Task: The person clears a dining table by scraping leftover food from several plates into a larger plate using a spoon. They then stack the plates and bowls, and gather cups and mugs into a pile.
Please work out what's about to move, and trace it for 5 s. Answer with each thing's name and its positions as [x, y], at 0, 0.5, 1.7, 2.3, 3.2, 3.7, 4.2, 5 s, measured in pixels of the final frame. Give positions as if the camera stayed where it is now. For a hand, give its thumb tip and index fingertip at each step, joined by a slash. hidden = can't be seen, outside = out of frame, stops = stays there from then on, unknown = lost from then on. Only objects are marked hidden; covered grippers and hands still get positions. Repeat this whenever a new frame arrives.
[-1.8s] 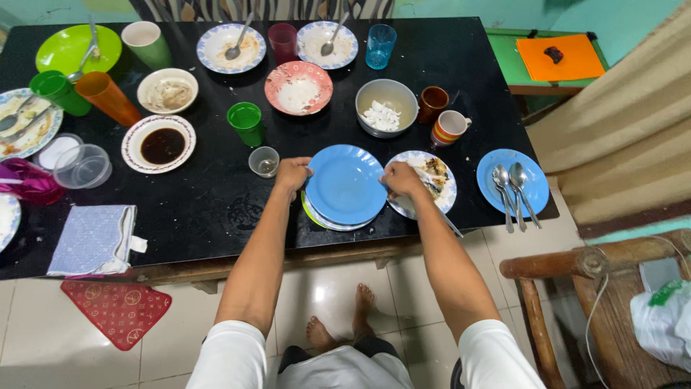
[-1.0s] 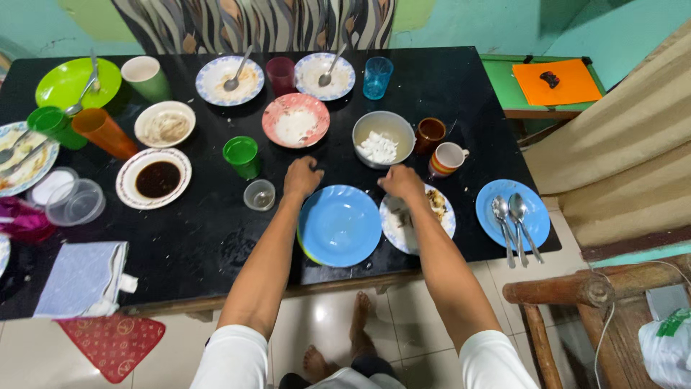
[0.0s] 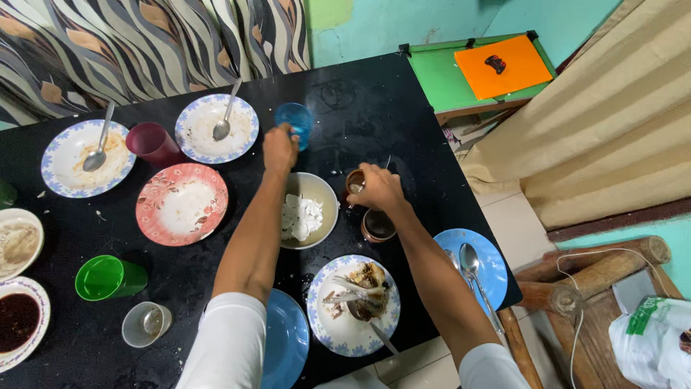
translucent blue glass: [294, 124] [372, 156] [373, 168] stops
brown mug: [356, 185] [394, 176] [400, 189] stops
grey bowl with white food: [302, 211] [302, 211] [277, 227] [272, 238] [275, 193] [285, 215] [281, 219] [277, 217]
pink patterned shallow bowl: [181, 204] [181, 204] [181, 204] [181, 204] [240, 219] [279, 233] stops
left hand: [295, 138]/[291, 131] [367, 168]/[365, 160] [243, 236]/[243, 226] [207, 248]/[208, 259] [222, 241]/[228, 234] [259, 249]/[264, 237] [191, 239]/[193, 236] [222, 155]/[220, 157]
right hand: [349, 200]/[363, 164] [382, 187]/[405, 164] [313, 226]/[322, 225] [317, 256]/[324, 260] [315, 201]/[315, 194] [321, 222]/[321, 219] [322, 209]/[326, 198] [280, 175]/[277, 172]

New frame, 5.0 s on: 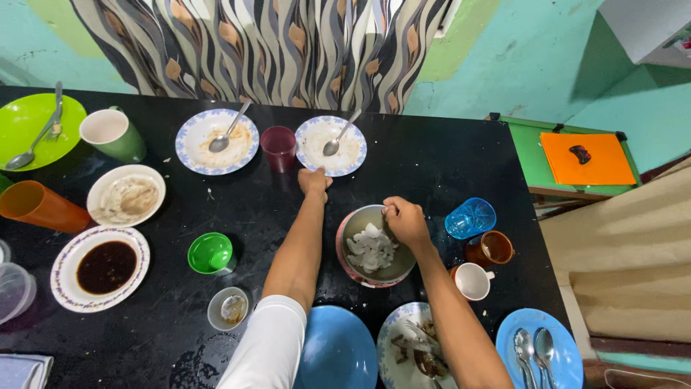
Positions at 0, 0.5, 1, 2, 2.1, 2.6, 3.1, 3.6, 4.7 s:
white plate with blue floral rim: [330, 146] [346, 161] [379, 317] outside outside outside outside outside outside
metal spoon: [340, 135] [365, 148] [402, 314] outside outside outside outside outside outside
left hand: [324, 166]/[320, 166] [321, 181]/[314, 181] [339, 288]/[333, 285] [385, 387]/[378, 387] outside outside outside outside outside
right hand: [390, 204]/[386, 200] [418, 233]/[413, 224] [436, 338]/[439, 347] outside outside outside outside outside outside

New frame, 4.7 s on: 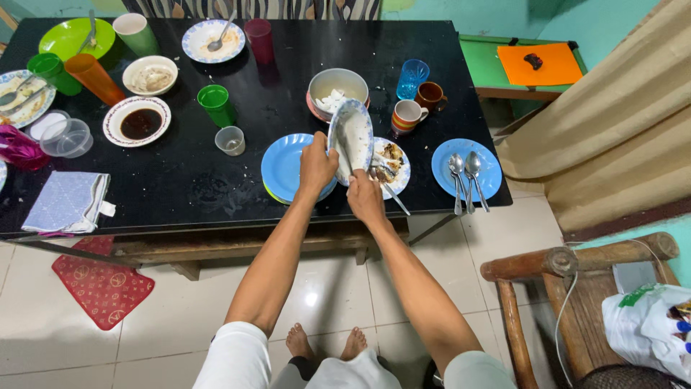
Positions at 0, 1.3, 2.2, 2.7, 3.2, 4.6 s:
metal spoon: [348, 157] [349, 158] [354, 158] [361, 160] [362, 145] [375, 166]
right hand: [354, 180]/[354, 178] [350, 188]/[349, 191] [360, 186]/[362, 186] [359, 179]/[362, 176] [361, 166]/[363, 167] [365, 185]/[368, 185]

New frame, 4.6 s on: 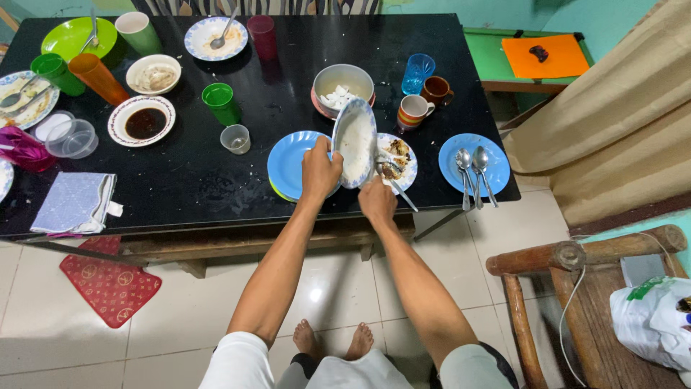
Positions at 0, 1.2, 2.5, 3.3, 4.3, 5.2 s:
white plate with blue floral rim: [354, 143] [330, 131] [383, 141] [435, 144] [461, 163] [480, 167]
metal spoon: [378, 164] [380, 166] [383, 183] stops
bunch of metal spoons: [473, 173] [473, 173] [470, 160] [474, 166] [488, 155] [480, 169]
left hand: [336, 153]/[329, 150] [313, 146]/[305, 145] [361, 147]/[354, 146] [420, 144]/[414, 146] [440, 163]/[437, 165] [346, 126]/[342, 126]
right hand: [368, 183]/[371, 183] [391, 188]/[394, 179] [444, 178]/[456, 174] [471, 176]/[481, 171] [491, 171]/[494, 164] [439, 140]/[442, 137]

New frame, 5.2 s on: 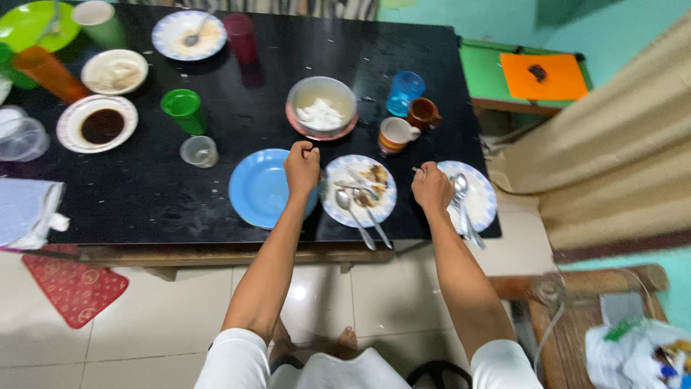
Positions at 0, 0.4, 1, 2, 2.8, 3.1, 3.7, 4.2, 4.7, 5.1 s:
maroon plastic cup: [240, 38] [240, 38] [248, 32] [405, 60] [417, 86] stops
green plastic cup: [185, 111] [185, 111] [185, 111] [185, 111] [185, 111] [185, 111] [185, 104] [199, 87] [307, 59] [401, 66]
left hand: [316, 150]/[312, 149] [246, 99]/[239, 91] [256, 57]/[243, 32] [393, 72]/[392, 67] [326, 68]/[315, 43] [223, 101]/[195, 69] [198, 121]/[170, 86] [207, 107]/[184, 69] [312, 79]/[297, 41] [390, 83]/[389, 54]
right hand: [420, 171]/[423, 167] [323, 139]/[324, 137] [296, 122]/[301, 119] [406, 109]/[411, 107] [387, 91]/[392, 86] [318, 90]/[320, 83] [204, 120]/[204, 90] [215, 108]/[220, 77] [310, 86]/[328, 52] [390, 85]/[417, 60]

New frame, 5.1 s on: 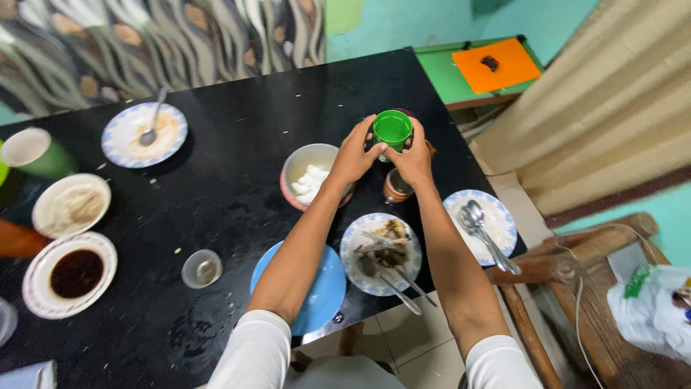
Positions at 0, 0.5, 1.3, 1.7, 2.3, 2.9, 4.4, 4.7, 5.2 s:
green plastic cup: [392, 131] [431, 123] [425, 146] [424, 141] [413, 111] [399, 126] stops
sauce-stained plate with blue floral rim: [145, 135] [145, 135] [145, 135] [145, 135] [145, 135] [145, 135] [160, 147] [205, 167] [320, 198]
metal spoon: [153, 122] [153, 122] [153, 122] [153, 122] [153, 122] [153, 122] [174, 132] [225, 153] [341, 179]
left hand: [383, 148]/[372, 118] [416, 130]/[420, 106] [414, 157]/[416, 131] [409, 203]/[402, 158] [418, 183]/[384, 156] [342, 150]/[324, 136] [146, 173]/[150, 173] [177, 189]/[181, 187] [284, 218]/[286, 215]
right hand: [382, 149]/[404, 118] [421, 135]/[448, 108] [416, 156]/[445, 133] [419, 154]/[445, 128] [402, 123]/[435, 95] [349, 126]/[358, 106] [172, 157]/[170, 143] [215, 166]/[209, 153] [357, 199]/[352, 191]

